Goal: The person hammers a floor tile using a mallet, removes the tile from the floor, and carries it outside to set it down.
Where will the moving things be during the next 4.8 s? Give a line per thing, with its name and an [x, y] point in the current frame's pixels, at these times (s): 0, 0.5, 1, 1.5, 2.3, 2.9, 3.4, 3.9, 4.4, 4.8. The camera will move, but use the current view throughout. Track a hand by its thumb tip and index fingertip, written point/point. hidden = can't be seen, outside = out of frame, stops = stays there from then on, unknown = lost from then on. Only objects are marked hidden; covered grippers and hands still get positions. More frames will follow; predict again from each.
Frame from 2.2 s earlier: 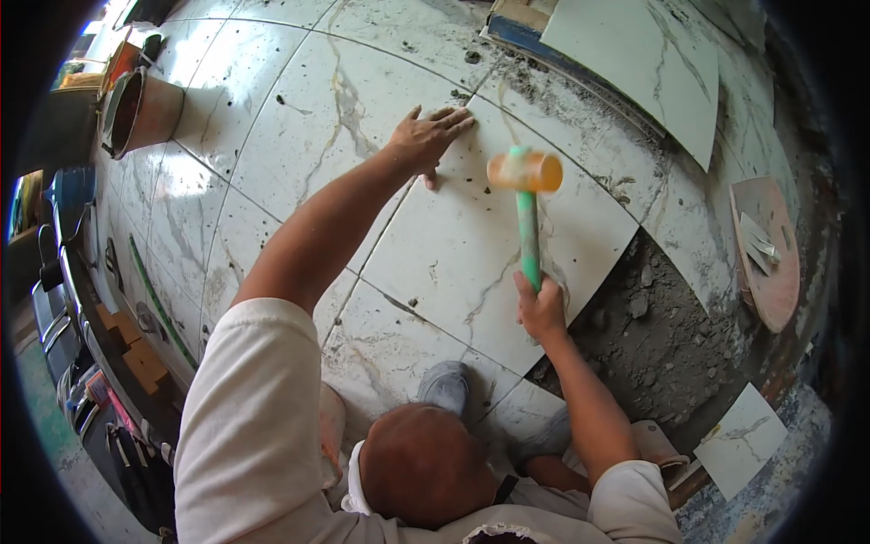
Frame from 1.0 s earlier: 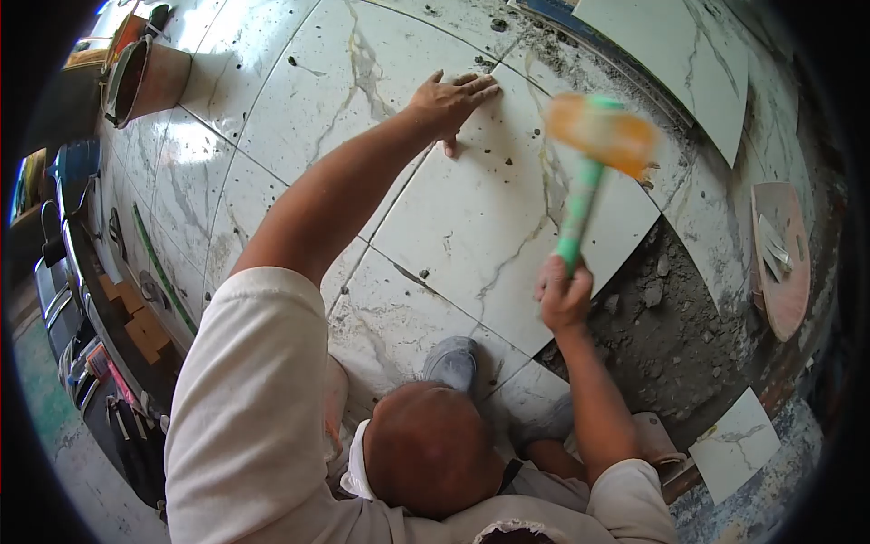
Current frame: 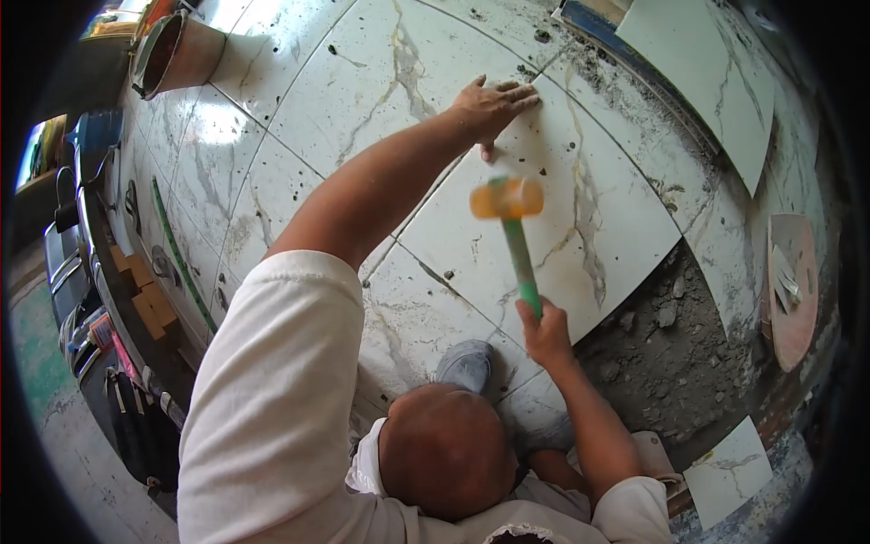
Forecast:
orange rubber mallet with green handle: [511, 222] [627, 223] [571, 207] [677, 185] [651, 254] [751, 298] [649, 273] [723, 254] [683, 295] [745, 291]
left hand: [482, 152]/[536, 96] [482, 151]/[537, 97] [480, 155]/[537, 97] [483, 154]/[538, 96] [631, 167]/[639, 131] unknown
right hand: [517, 302]/[526, 309] [547, 287]/[541, 299] [571, 269]/[572, 286] [634, 264]/[618, 283] [644, 315]/[636, 328] [705, 320]/[685, 332] [658, 321]/[650, 338] [716, 317]/[693, 332] [668, 331]/[656, 343] [694, 317]/[668, 327]

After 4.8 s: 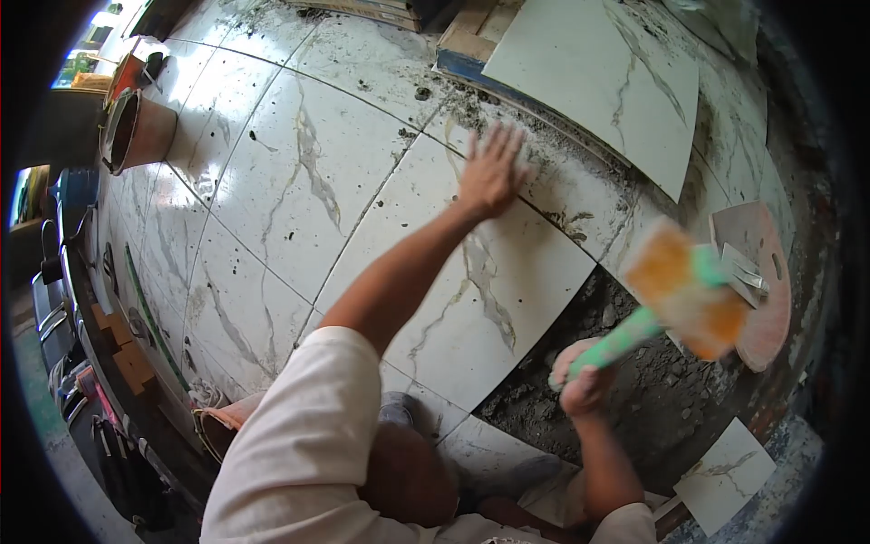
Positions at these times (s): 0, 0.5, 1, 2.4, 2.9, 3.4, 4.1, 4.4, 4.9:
orange rubber mallet with green handle: [655, 314] [495, 275] [491, 263] [407, 321] [395, 330] [436, 344] [378, 306] [393, 290] [445, 266]
left hand: [522, 162]/[509, 124] [477, 149]/[463, 109] [469, 167]/[470, 120] [344, 253]/[382, 205] [322, 296]/[351, 249] stops
right hand: [581, 356]/[562, 367] [505, 337]/[502, 352] [491, 349]/[490, 370] [396, 373]/[412, 375] [401, 387]/[421, 387] [394, 399]/[408, 400] [389, 371]/[406, 377] [398, 368]/[412, 375] [419, 330]/[441, 324]

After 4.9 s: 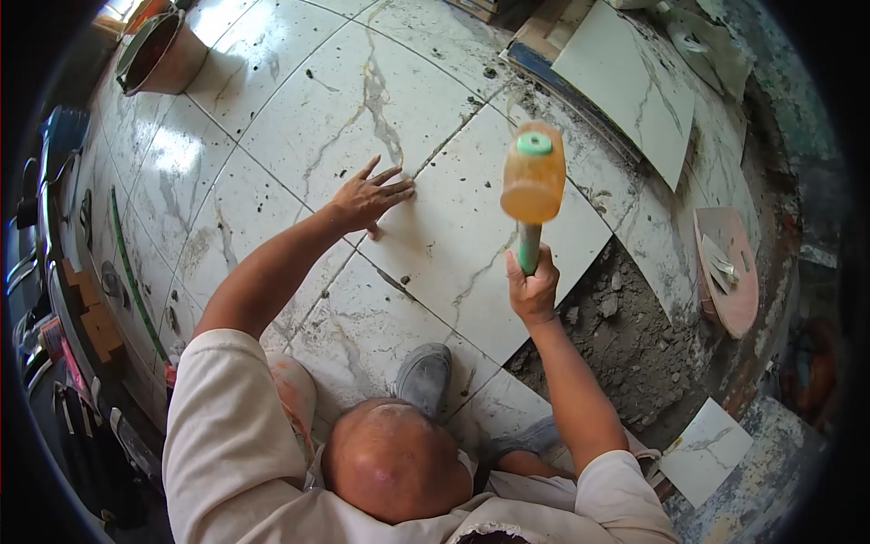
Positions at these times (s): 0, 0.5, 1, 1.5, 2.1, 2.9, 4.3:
orange rubber mallet with green handle: [531, 201] [466, 218] [433, 292] [412, 282] [444, 311] [474, 318] [490, 155]
left hand: [370, 238]/[412, 192] [373, 235]/[412, 192] [369, 237]/[412, 191] [368, 239]/[411, 192] [369, 238]/[412, 192] [371, 237]/[412, 191] [413, 215]/[454, 162]
right hand: [503, 257]/[518, 255] [494, 268]/[509, 259] [469, 309]/[483, 296] [469, 314]/[483, 303] [478, 331]/[492, 319] [520, 355]/[536, 342] [515, 225]/[531, 222]

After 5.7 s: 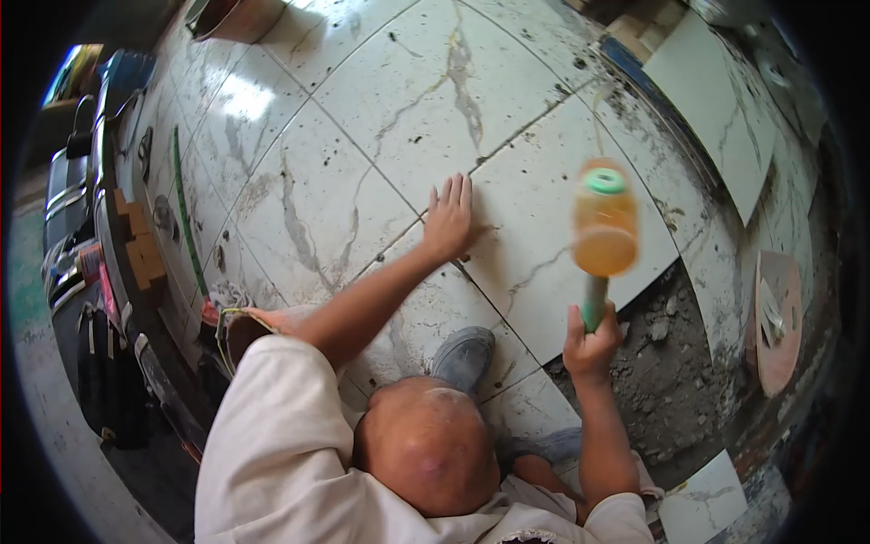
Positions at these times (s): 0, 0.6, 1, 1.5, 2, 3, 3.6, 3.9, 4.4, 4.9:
orange rubber mallet with green handle: [602, 249] [510, 244] [514, 236] [611, 240] [556, 221] [508, 247] [625, 284] [573, 305] [591, 297] [553, 198]
left hand: [487, 222]/[467, 174] [479, 262]/[431, 202] [465, 262]/[429, 202] [481, 271]/[446, 226] [470, 265]/[425, 214] [470, 278]/[428, 214] stops
right hand: [569, 305]/[583, 303] [526, 294]/[542, 290] [532, 293]/[550, 289] [570, 308]/[579, 311] [520, 294]/[532, 298] [507, 321]/[515, 321] [565, 355]/[565, 358] [569, 375]/[576, 373] [558, 349]/[564, 351] [536, 296]/[543, 307]

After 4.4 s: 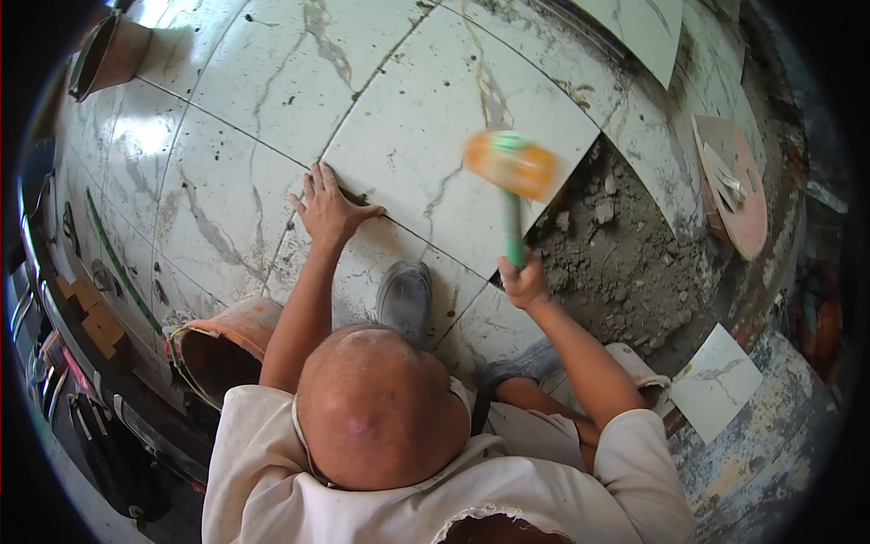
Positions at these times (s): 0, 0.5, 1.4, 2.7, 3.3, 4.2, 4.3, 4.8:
orange rubber mallet with green handle: [511, 192] [435, 103] [531, 80] [499, 116] [411, 129] [518, 120] [514, 120] [599, 123]
left hand: [378, 214]/[319, 165] [379, 213]/[316, 165] [386, 186]/[336, 134] [341, 192]/[295, 180] [355, 194]/[309, 166] [379, 221]/[343, 192] [392, 233]/[358, 201] [506, 252]/[494, 266]
right hand: [491, 255]/[502, 256] [447, 206]/[461, 217] [458, 186]/[463, 210] [497, 212]/[504, 229] [431, 228]/[445, 235] [511, 218]/[513, 235] [510, 219]/[512, 236] [594, 223]/[589, 236]

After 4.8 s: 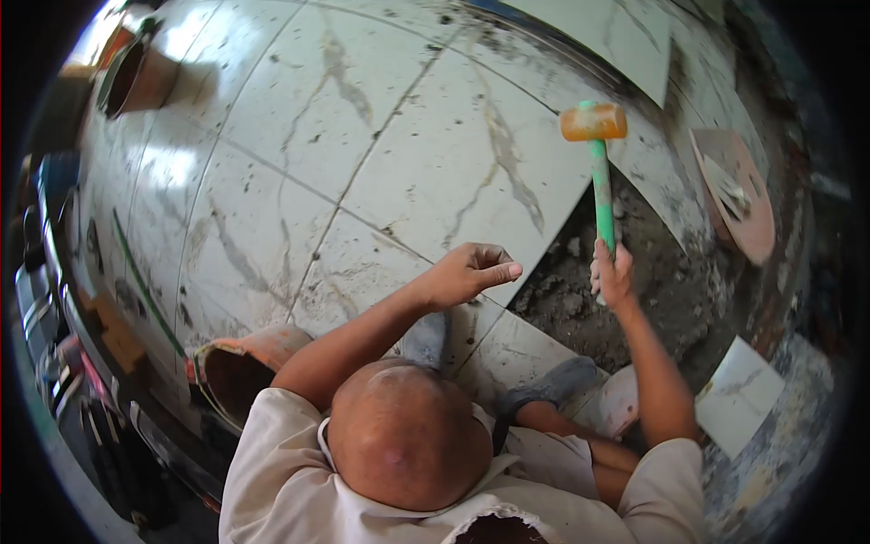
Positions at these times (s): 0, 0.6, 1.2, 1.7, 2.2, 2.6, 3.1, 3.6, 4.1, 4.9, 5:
orange rubber mallet with green handle: [597, 147] [577, 181] [396, 171] [381, 138] [387, 173] [445, 115] [603, 129] [613, 66] [522, 73] [537, 195] [540, 184]
left hand: [517, 271]/[507, 286] [411, 221]/[398, 195] [397, 227]/[339, 205] [390, 228]/[333, 210] [381, 240]/[330, 210] [419, 272]/[400, 243] [487, 261]/[476, 237] [436, 197]/[401, 130] [437, 198]/[403, 126] [417, 165]/[399, 127] [443, 135]/[413, 107]
right hand: [599, 241]/[597, 255] [604, 273]/[603, 269] [476, 205]/[487, 191] [453, 196]/[463, 183] [465, 195]/[477, 185] [507, 199]/[513, 203] [614, 213]/[617, 224] [629, 161]/[624, 171] [536, 163]/[548, 165] [587, 221]/[598, 203] [581, 226]/[590, 214]

